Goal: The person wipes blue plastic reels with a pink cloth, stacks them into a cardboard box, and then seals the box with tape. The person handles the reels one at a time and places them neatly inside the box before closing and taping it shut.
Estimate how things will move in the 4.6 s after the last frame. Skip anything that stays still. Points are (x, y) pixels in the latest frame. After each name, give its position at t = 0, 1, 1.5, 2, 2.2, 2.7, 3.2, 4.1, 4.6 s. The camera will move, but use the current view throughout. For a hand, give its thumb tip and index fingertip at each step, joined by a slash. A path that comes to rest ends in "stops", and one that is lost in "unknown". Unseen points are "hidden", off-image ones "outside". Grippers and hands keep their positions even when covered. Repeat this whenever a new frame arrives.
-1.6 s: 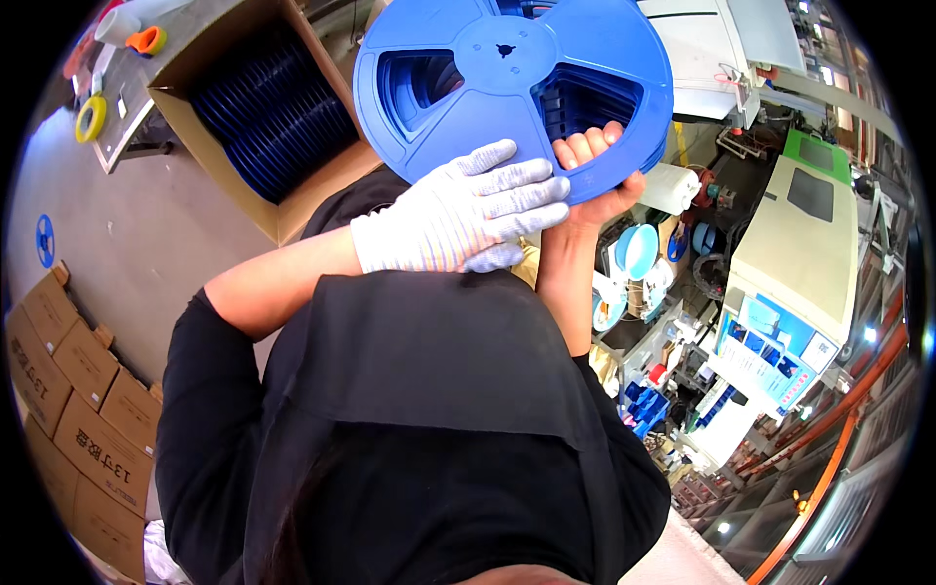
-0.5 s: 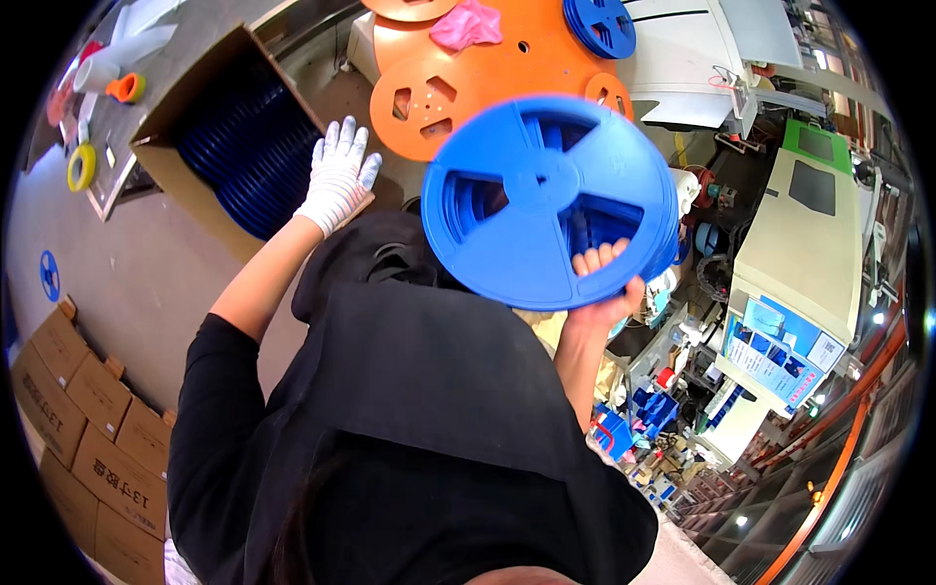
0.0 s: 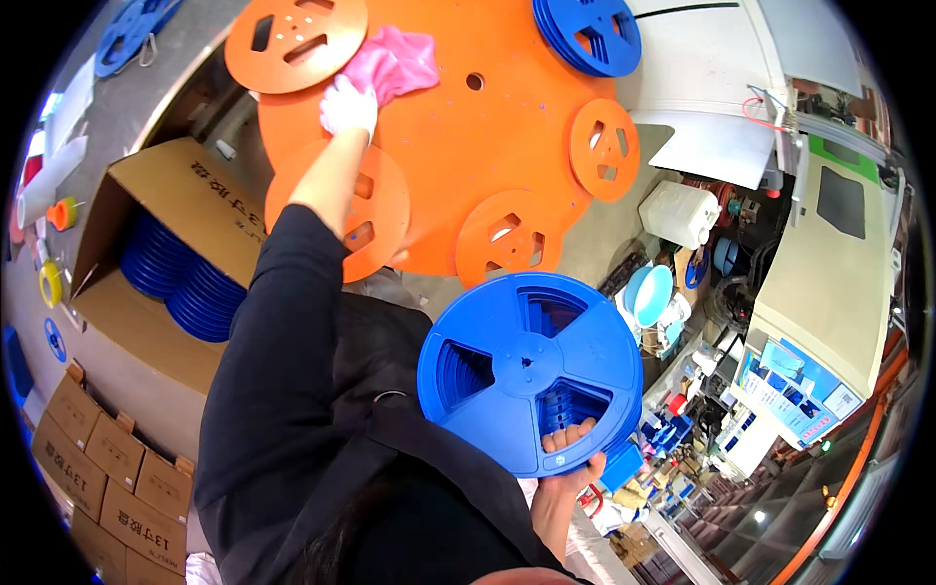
stack of blue plastic reels: (531, 373) (505, 398) (480, 384) (372, 454) (365, 449) (380, 474) (463, 422) (475, 494) (424, 526)
pink cloth: (392, 64) (465, 411) (376, 463) (284, 338) (381, 395) (451, 272) (274, 382) (389, 367) (498, 421)
blue plastic reel: (526, 363) (486, 380) (474, 356) (343, 438) (337, 434) (330, 452) (452, 405) (430, 324) (474, 424)
blue plastic reel: hidden hidden hidden hidden hidden hidden hidden (480, 482) (430, 518)
left hand: (371, 87)/(344, 82) (442, 421)/(465, 397) (381, 473)/(402, 442) (281, 414)/(279, 362) (314, 562)/(284, 432) (427, 316)/(421, 261) (305, 323)/(314, 292) (375, 316)/(377, 284) (482, 396)/(497, 377)
right hand: (596, 449)/(585, 434) (572, 483)/(556, 453) (597, 475)/(575, 449) (507, 557)/(483, 526) (502, 553)/(477, 521) (484, 561)/(467, 522) (563, 521)/(548, 494) (493, 530)/(489, 521) (413, 562)/(414, 553)

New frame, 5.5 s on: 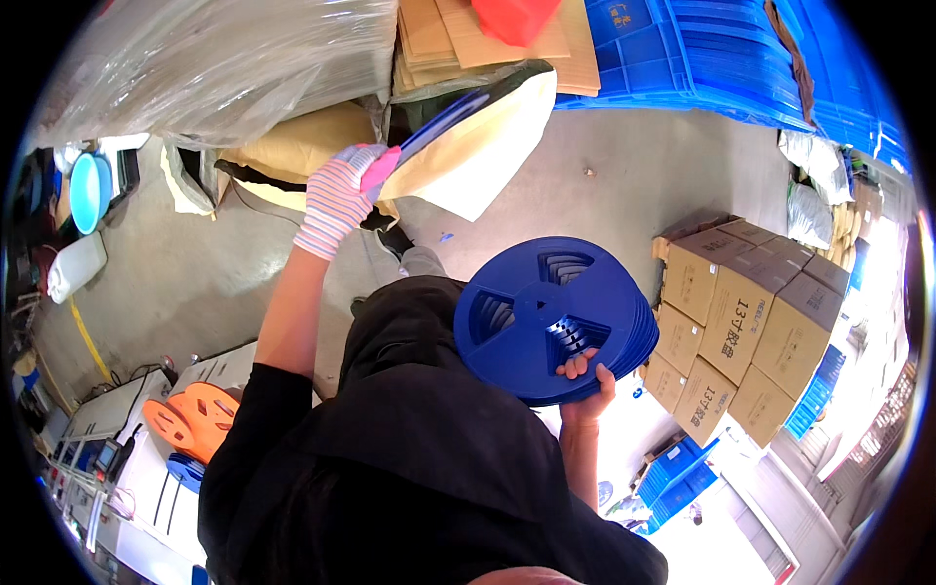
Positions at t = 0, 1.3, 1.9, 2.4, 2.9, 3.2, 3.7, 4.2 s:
stack of blue plastic reels: (554, 317) (459, 371) (346, 518) (315, 566) (324, 582) outside outside outside
pink cloth: (379, 168) (323, 426) (307, 535) stops
blue plastic reel: (540, 304) (435, 382) (346, 509) (308, 559) (317, 569) (341, 583) (318, 579) outside
left hand: (383, 172)/(380, 145) (299, 446)/(297, 434) (338, 541)/(329, 526) (410, 522)/(410, 516) (386, 578)/outside outside outside (385, 578)/(384, 572)
right hand: (602, 366)/(591, 352) (566, 368)/(535, 365) (359, 543)/(353, 527) outside outside outside outside outside

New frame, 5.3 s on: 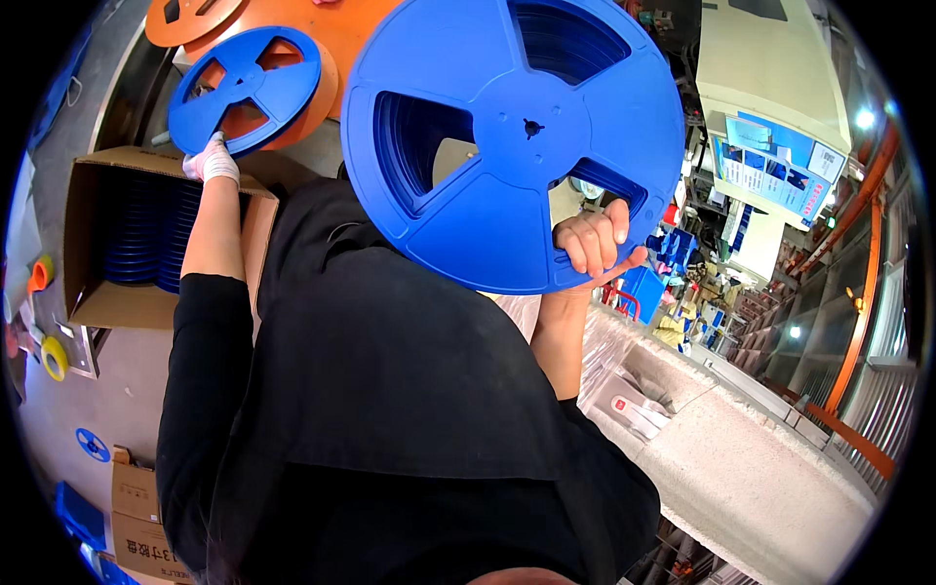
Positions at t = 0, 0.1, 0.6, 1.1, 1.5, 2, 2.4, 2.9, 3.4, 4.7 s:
stack of blue plastic reels: (524, 135) (520, 133) (453, 98) (464, 123) (470, 155) (450, 153) (423, 135) (407, 131) (430, 131) (368, 98)
blue plastic reel: (241, 83) (247, 81) (231, 104) stops
blue plastic reel: (532, 127) (525, 129) (449, 83) (329, 77) (277, 112) (274, 116) (216, 173) (158, 319) (142, 295) hidden
blue plastic reel: hidden hidden hidden (442, 104) (455, 138) (433, 137) (405, 126) (388, 121) (416, 119) (368, 92)
left hand: (222, 132)/(193, 156) (229, 135)/(186, 162) (313, 184)/(348, 162) (277, 221)/(286, 193) (237, 261)/(234, 231) (233, 269)/(234, 235) (218, 291)/(216, 260) (167, 328)/(167, 336) (148, 305)/(152, 309) (253, 235)/(242, 216)
right hand: (651, 251)/(624, 238) (652, 252)/(625, 238) (636, 183)/(599, 173) (597, 105)/(535, 81) (563, 141)/(528, 137) (539, 123)/(505, 125) (523, 100)/(492, 105) (518, 98)/(485, 102) (540, 120)/(508, 119) (609, 167)/(557, 156)

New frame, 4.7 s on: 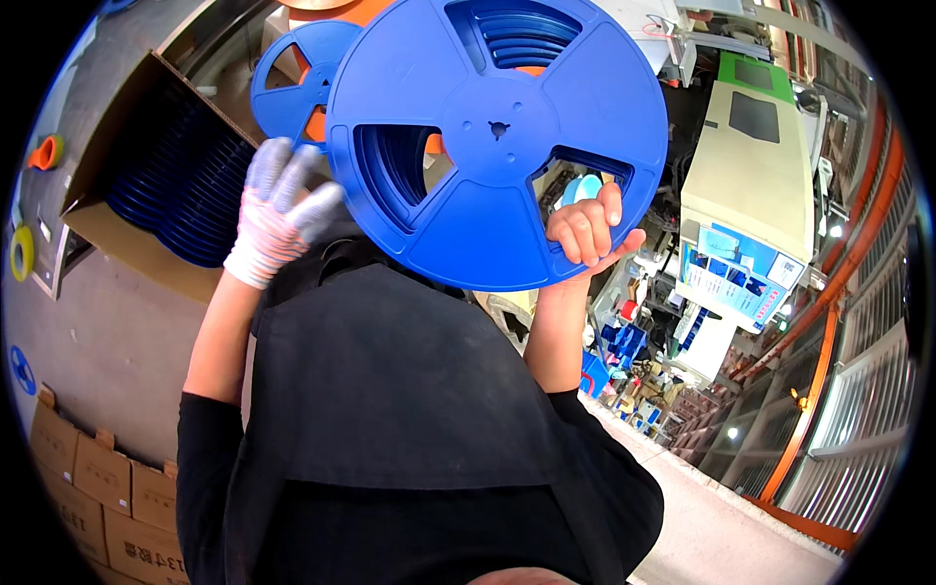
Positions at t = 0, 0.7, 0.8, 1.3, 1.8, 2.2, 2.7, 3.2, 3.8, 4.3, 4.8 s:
stack of blue plastic reels: (497, 135) (495, 153) (493, 152) (548, 164) (504, 195) (490, 183) (475, 165) (487, 173) (491, 177) (503, 135) (495, 143)
blue plastic reel: (499, 130) (498, 155) (491, 152) (464, 115) (370, 79) (352, 96) (162, 256) (137, 241) hidden hidden hidden
blue plastic reel: hidden hidden hidden hidden (489, 180) (476, 171) (461, 156) (474, 162) (480, 167) (507, 130) (486, 139)
left hand: (322, 206)/(331, 182) (350, 228)/(385, 202) (357, 231)/(392, 208) (342, 188)/(362, 174) (298, 214)/(296, 195) (296, 222)/(295, 200) (184, 269)/(180, 265) (143, 248)/(140, 248) (205, 249)/(179, 252) (309, 191)/(319, 158) (369, 210)/(402, 192)
right hand: (649, 235)/(617, 221) (649, 248)/(618, 238) (648, 248)/(615, 238) (638, 188)/(589, 159) (586, 199)/(556, 191) (575, 179)/(545, 172) (559, 163)/(530, 161) (572, 179)/(544, 173) (596, 189)/(557, 168) (637, 216)/(607, 177) (634, 222)/(598, 182)

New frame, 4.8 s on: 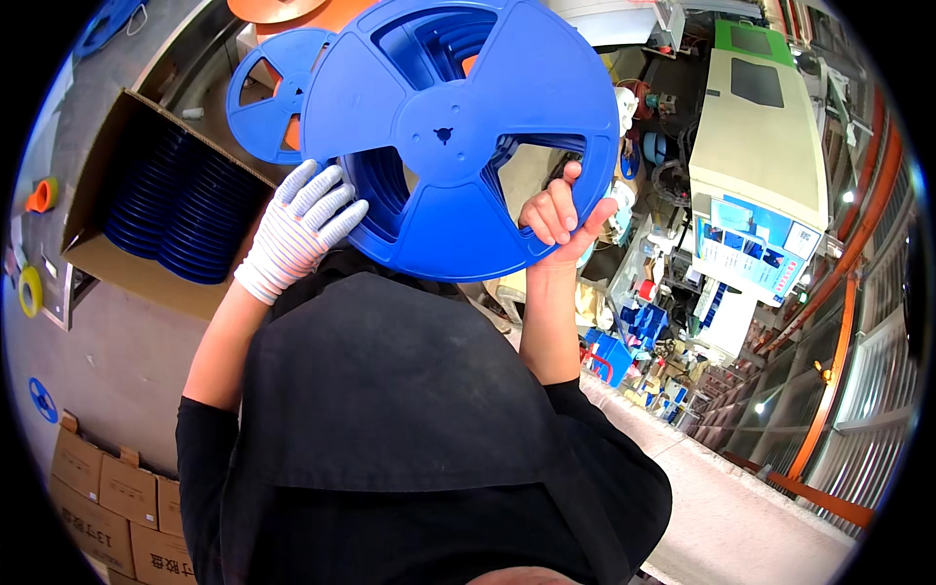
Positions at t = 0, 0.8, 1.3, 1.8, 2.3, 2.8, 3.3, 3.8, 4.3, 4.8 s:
stack of blue plastic reels: (453, 137) (505, 209) (523, 194) (551, 146) (557, 138) (559, 143) (555, 136) (540, 108) (550, 135) (506, 137)
pink cloth: (410, 11) (410, 11) (404, 17) (515, 74) (524, 110) (500, 112) (407, 5) (398, 4) (390, 4) (390, 4)
blue plastic reel: (443, 135) (502, 200) (516, 194) (535, 144) (544, 132) (545, 135) (553, 129) (543, 93) (398, 80) (348, 96)
blue plastic reel: hidden hidden hidden hidden hidden hidden hidden hidden (539, 126) (496, 125)
left hand: (334, 225)/(363, 203) (305, 138)/(299, 123) (363, 21)/(345, 33) (482, 92)/(480, 82) (543, 154)/(562, 145) (524, 151)/(537, 146) (435, 4)/outside (454, 159)/(486, 125) (319, 168)/(321, 153) (280, 210)/(284, 186)
right hand: (620, 205)/(572, 166) (608, 243)/(577, 221) (602, 233)/(575, 219) (620, 193)/(590, 174) (629, 191)/(593, 178) (628, 192)/(593, 184) (645, 193)/(623, 178) (654, 157)/(627, 134) (601, 131)/(577, 125) (569, 126)/(542, 123)

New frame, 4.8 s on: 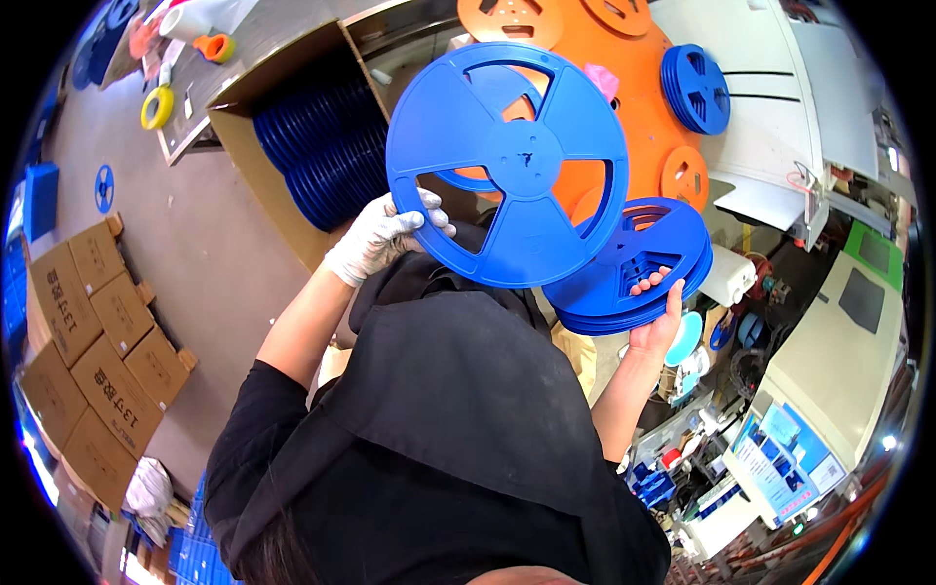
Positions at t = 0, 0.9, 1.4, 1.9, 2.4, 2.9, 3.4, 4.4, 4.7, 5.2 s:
stack of blue plastic reels: (629, 263) (617, 154) (616, 149) (616, 149) (616, 149) (616, 149) (616, 146) (599, 173) stops
blue plastic reel: (525, 159) (290, 258) (282, 224) (271, 223) (263, 168) hidden hidden hidden hidden hidden
blue plastic reel: (626, 249) (622, 151) (623, 147) (623, 147) (623, 147) (623, 147) (625, 146) (525, 154) (466, 146) (459, 149)
left hand: (422, 216)/(434, 199) (311, 309)/(303, 298) (294, 295)/(291, 280) (278, 297)/(272, 277) (278, 214)/(275, 204) (328, 207)/(302, 203) (361, 261)/(355, 242) (356, 239)/(353, 214) (314, 246)/(309, 225) (294, 229)/(289, 212)
right hand: (684, 281)/(664, 267) (567, 163)/(592, 153) (341, 174)/(319, 156) (301, 146)/(283, 129) (310, 139)/(294, 122) (334, 174)/(329, 148) (579, 168)/(601, 149) (628, 227)/(615, 220) (582, 219)/(563, 216) (566, 231)/(547, 227)

